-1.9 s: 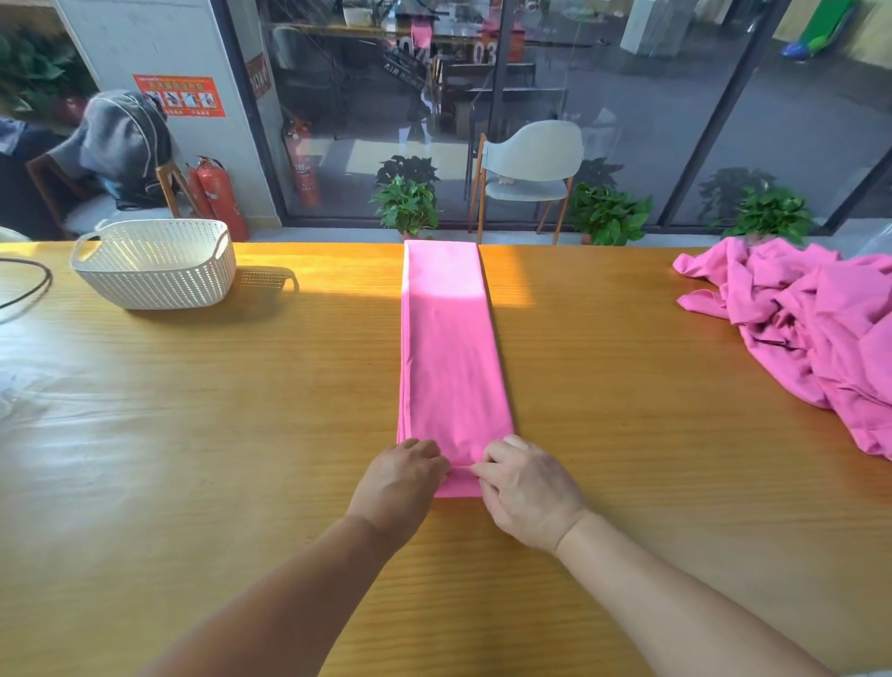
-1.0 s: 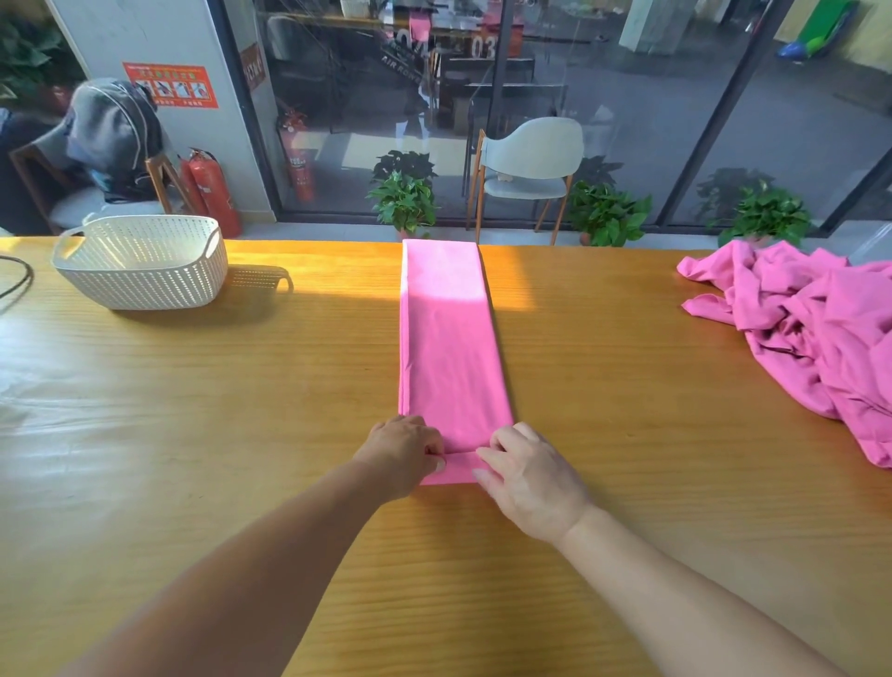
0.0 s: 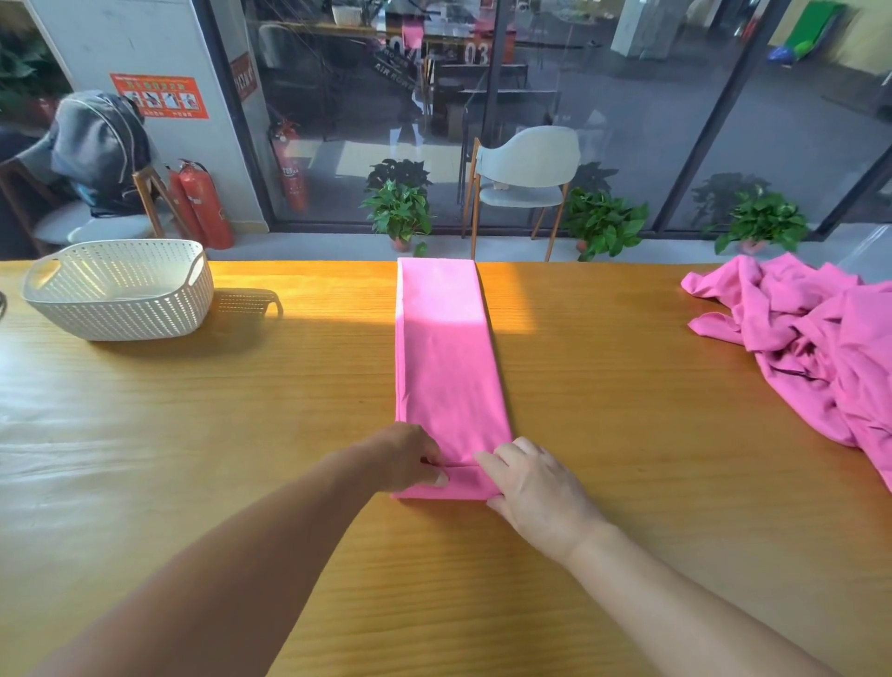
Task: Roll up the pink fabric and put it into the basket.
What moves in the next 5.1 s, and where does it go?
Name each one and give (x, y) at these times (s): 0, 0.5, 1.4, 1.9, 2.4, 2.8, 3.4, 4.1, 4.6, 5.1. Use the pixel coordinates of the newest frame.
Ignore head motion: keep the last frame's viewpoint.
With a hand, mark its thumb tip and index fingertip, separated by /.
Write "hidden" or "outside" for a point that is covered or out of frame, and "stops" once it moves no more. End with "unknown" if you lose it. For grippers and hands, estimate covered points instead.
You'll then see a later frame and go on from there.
pink fabric with strap: (447, 384) (446, 368) (442, 346) (442, 339) (445, 382) (450, 378) (449, 367) (445, 349) (443, 340) (458, 374)
left hand: (446, 474)/(442, 472) (459, 465)/(456, 443) (455, 412)/(449, 408) (445, 407)/(448, 393) (453, 484)/(442, 482) (467, 456)/(464, 454) (459, 453)/(454, 445) (450, 422)/(448, 408) (446, 400)/(440, 390) (445, 474)/(445, 453)
right hand: (480, 496)/(477, 465) (478, 455)/(472, 455) (465, 424)/(470, 421) (467, 427)/(466, 400) (485, 494)/(480, 462) (486, 493)/(481, 459) (493, 476)/(480, 439) (482, 413)/(472, 405) (471, 418)/(473, 397) (481, 468)/(478, 431)

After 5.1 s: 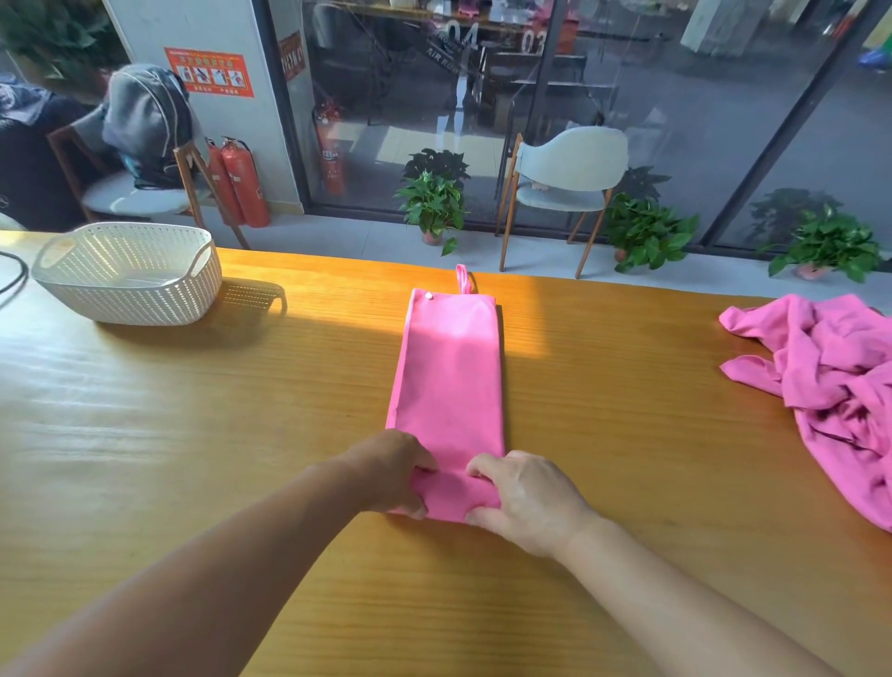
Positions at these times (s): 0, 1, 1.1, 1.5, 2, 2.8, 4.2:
pink fabric with strap: (450, 402) (447, 386) (449, 393) (447, 408) (448, 393) (447, 415) (441, 442)
left hand: (422, 511)/(428, 485) (429, 467)/(433, 446) (431, 470)/(438, 448) (433, 481)/(440, 457) (436, 468)/(436, 447) (433, 493)/(444, 445) (447, 472)/(423, 469)
right hand: (461, 511)/(464, 467) (465, 464)/(451, 437) (458, 490)/(453, 448) (455, 501)/(463, 464) (458, 459)/(454, 436) (457, 504)/(452, 445) (454, 499)/(467, 457)

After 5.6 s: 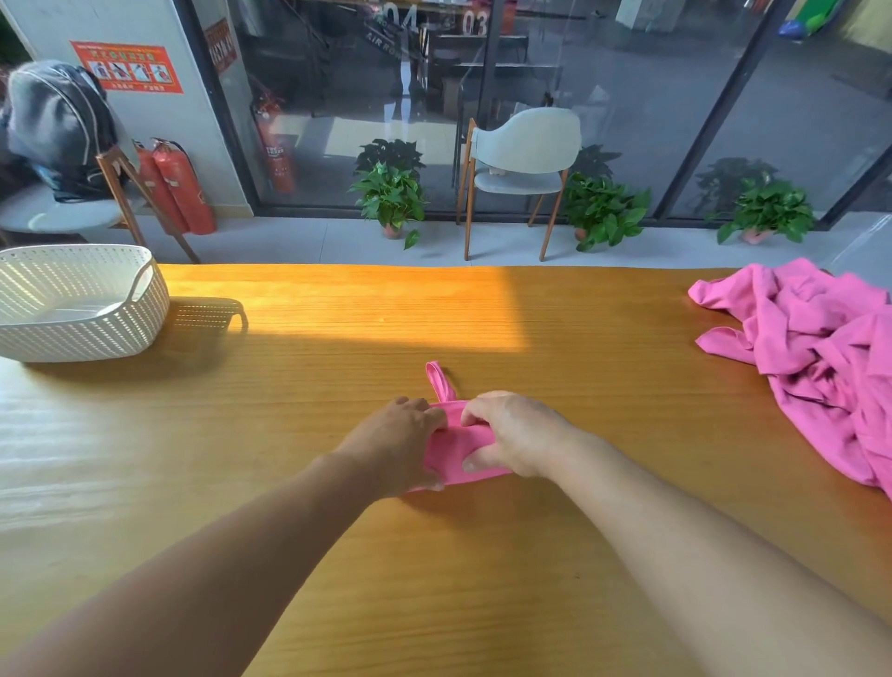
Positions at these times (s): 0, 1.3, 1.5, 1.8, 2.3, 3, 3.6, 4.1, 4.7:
pink fabric with strap: (457, 445) (458, 410) (452, 407) (390, 432) (317, 440) (267, 480) (247, 410) (156, 357) outside
left hand: (446, 479)/(446, 425) (445, 439)/(441, 382) (456, 441)/(441, 382) (420, 436)/(395, 401) (353, 438)/(328, 402) (303, 491)/(302, 430) (276, 381)/(266, 378) (104, 324)/(101, 319) outside
right hand: (462, 465)/(462, 427) (473, 445)/(460, 378) (460, 437)/(445, 370) (475, 415)/(452, 395) (415, 433)/(406, 436) (324, 398)/(336, 383) (298, 397)/(294, 416) (198, 366)/(239, 357) (40, 216)/(44, 225)

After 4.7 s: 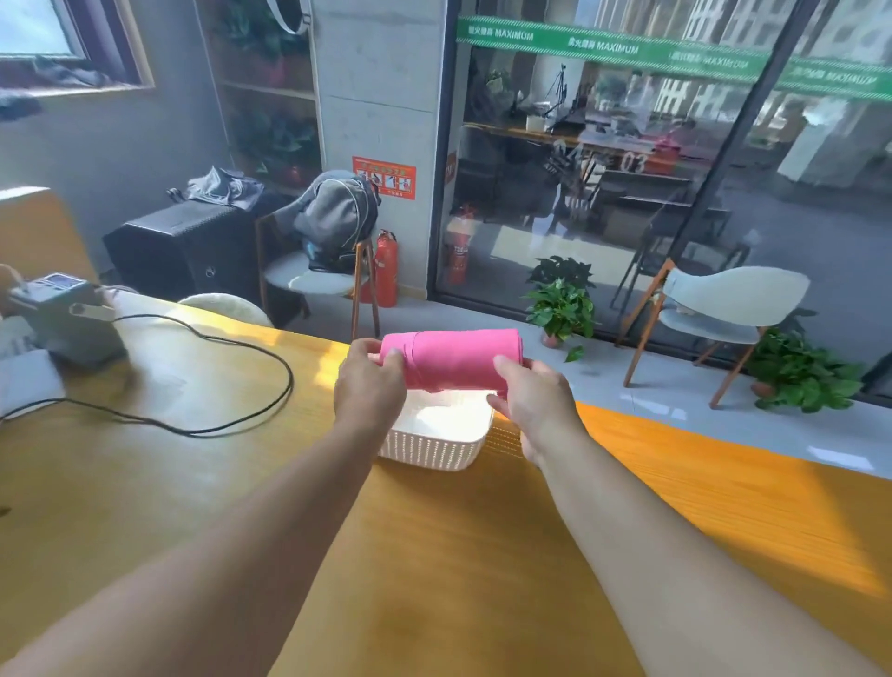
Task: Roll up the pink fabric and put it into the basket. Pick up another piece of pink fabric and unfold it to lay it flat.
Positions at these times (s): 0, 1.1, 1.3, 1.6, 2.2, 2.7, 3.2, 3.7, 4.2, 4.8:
pink fabric with strap: (452, 359) (428, 400) (428, 401) (427, 411) stops
left hand: (392, 347)/(383, 344) (387, 401)/(384, 399) (389, 397)/(386, 400) (393, 388)/(391, 375) (468, 389)/(464, 404) (722, 524)/(692, 565) outside outside outside outside
right hand: (496, 361)/(495, 368) (449, 409)/(454, 400) (451, 399)/(455, 397) (460, 402)/(465, 403) (508, 427)/(509, 429) (754, 542)/(737, 583) outside outside outside outside

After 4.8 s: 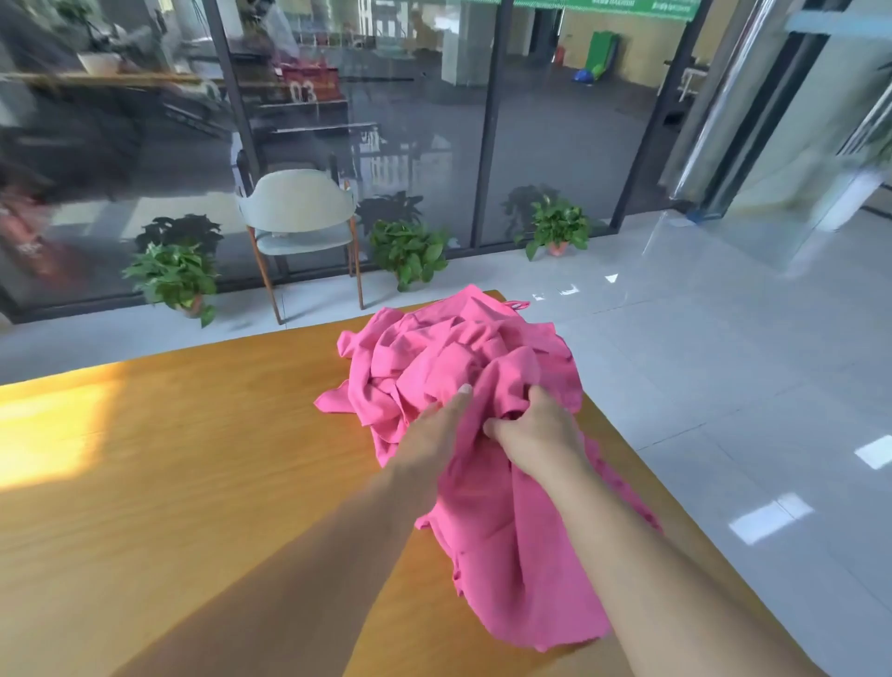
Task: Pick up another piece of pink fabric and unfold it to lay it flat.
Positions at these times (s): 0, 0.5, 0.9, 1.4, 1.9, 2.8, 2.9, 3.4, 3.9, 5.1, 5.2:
crumpled pink fabric: (502, 482) (323, 453) outside outside outside outside outside outside outside outside outside
left hand: (474, 385)/(460, 403) (243, 343)/(249, 355) outside outside outside outside outside outside outside outside outside
right hand: (485, 423)/(516, 398) (250, 381)/(285, 344) outside outside outside outside outside outside outside outside outside

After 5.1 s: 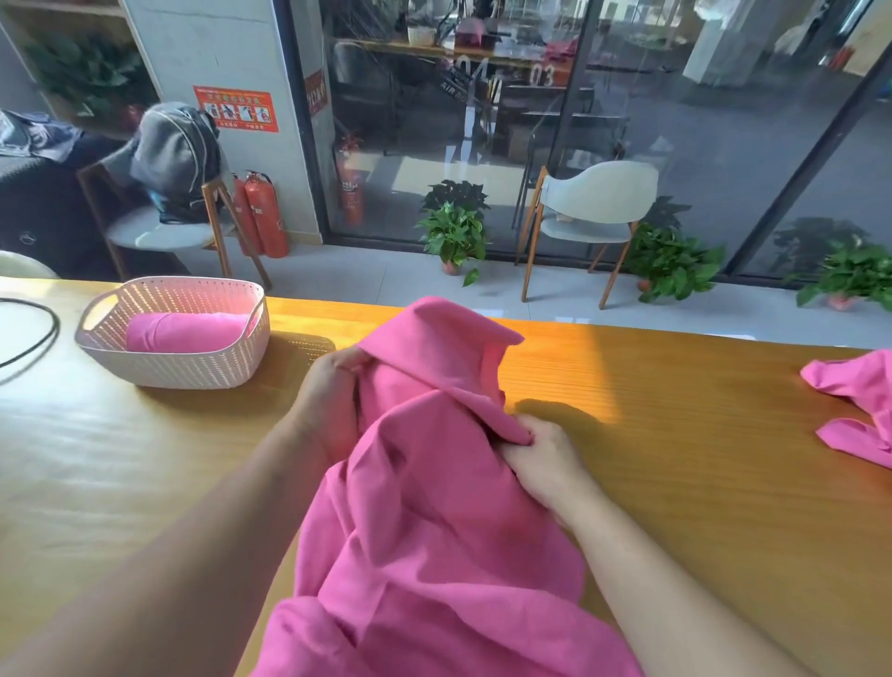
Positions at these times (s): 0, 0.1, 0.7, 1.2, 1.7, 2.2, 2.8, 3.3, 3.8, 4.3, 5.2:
crumpled pink fabric: (435, 503) (429, 511) (381, 544) (424, 562) (420, 548) (448, 575) (432, 514) (472, 513) (459, 537) (450, 523) (464, 558)
left hand: (381, 368)/(402, 364) (350, 375)/(377, 364) (418, 380)/(390, 341) (405, 443)/(382, 439) (393, 359)/(406, 361) (457, 523)/(451, 419) (413, 249)/(427, 254) (539, 569)/(505, 512) (484, 535)/(475, 539) (296, 444)/(287, 424) (298, 599)/(294, 583)
right hand: (492, 444)/(485, 444) (471, 452)/(464, 446) (374, 563)/(359, 523) (462, 504)/(471, 492) (503, 555)/(487, 529) (486, 412)/(480, 423) (497, 545)/(510, 534) (536, 479)/(535, 493) (503, 495)/(503, 504) (612, 461)/(608, 477) (612, 565)/(604, 552)

